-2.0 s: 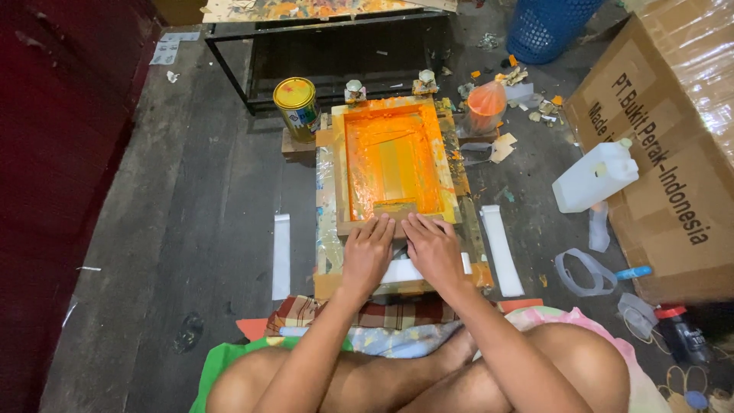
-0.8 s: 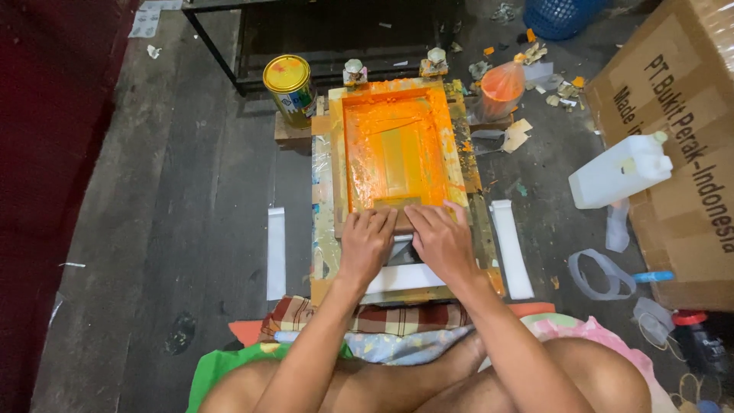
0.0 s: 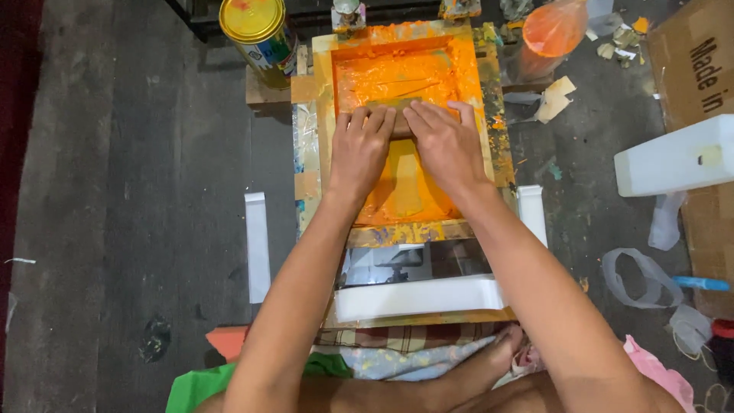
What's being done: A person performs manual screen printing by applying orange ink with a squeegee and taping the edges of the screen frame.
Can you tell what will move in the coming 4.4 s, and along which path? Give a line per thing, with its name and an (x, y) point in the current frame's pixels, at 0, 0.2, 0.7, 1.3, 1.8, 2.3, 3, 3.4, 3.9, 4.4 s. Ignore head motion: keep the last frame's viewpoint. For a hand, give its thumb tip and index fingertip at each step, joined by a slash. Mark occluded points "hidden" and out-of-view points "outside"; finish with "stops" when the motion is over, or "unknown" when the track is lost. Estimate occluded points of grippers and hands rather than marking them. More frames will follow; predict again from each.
wooden squeegee: (398, 119) (400, 126) (406, 218) (411, 255) (411, 266) (407, 255) (407, 263) (405, 259) (405, 244) (398, 139)
left hand: (388, 121)/(393, 108) (385, 130)/(392, 115) (387, 222)/(392, 220) (393, 260)/(397, 249) (398, 289)/(404, 265) (400, 294)/(407, 268) (397, 289)/(406, 267) (397, 282)/(404, 261) (394, 258)/(400, 240) (383, 146)/(389, 129)
right hand: (418, 126)/(406, 110) (421, 129)/(407, 114) (433, 227)/(414, 214) (441, 269)/(421, 257) (430, 297)/(416, 285) (422, 282)/(411, 253) (427, 289)/(410, 265) (427, 287)/(408, 266) (427, 257)/(411, 240) (421, 152)/(404, 131)

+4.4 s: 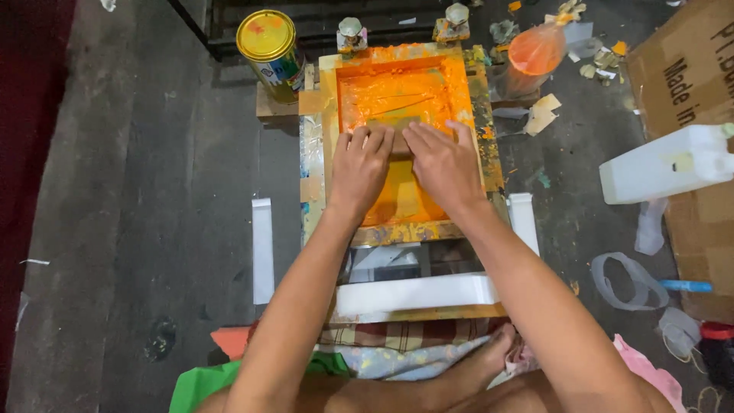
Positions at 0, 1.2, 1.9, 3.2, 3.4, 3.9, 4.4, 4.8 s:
wooden squeegee: (398, 138) (406, 236) (408, 249) (405, 249) (405, 248) (405, 248) (400, 179) (400, 126)
left hand: (385, 144)/(390, 128) (390, 240)/(389, 239) (398, 271)/(402, 252) (394, 279)/(403, 255) (394, 278)/(401, 254) (395, 262)/(401, 244) (386, 189)/(394, 173) (387, 127)/(393, 117)
right hand: (419, 150)/(404, 130) (430, 248)/(419, 240) (424, 277)/(418, 269) (425, 273)/(412, 250) (424, 273)/(413, 250) (425, 263)/(413, 244) (419, 192)/(406, 176) (415, 133)/(406, 120)

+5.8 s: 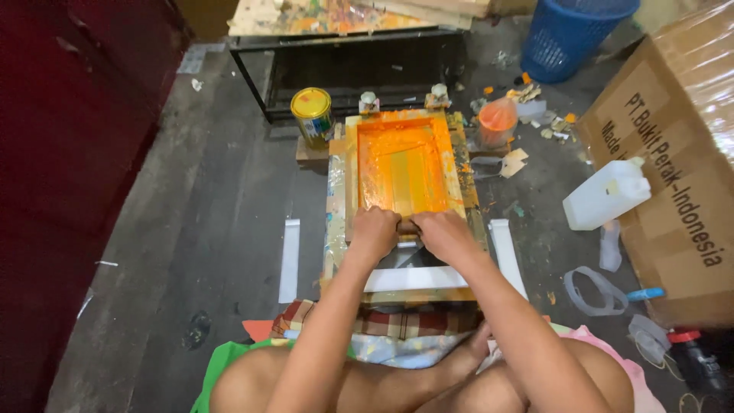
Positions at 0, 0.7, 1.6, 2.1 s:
left hand: (391, 233)/(392, 228) (395, 239)/(399, 233) (399, 246)/(404, 228) (399, 247)/(405, 228)
right hand: (426, 235)/(416, 226) (418, 250)/(411, 233) stops

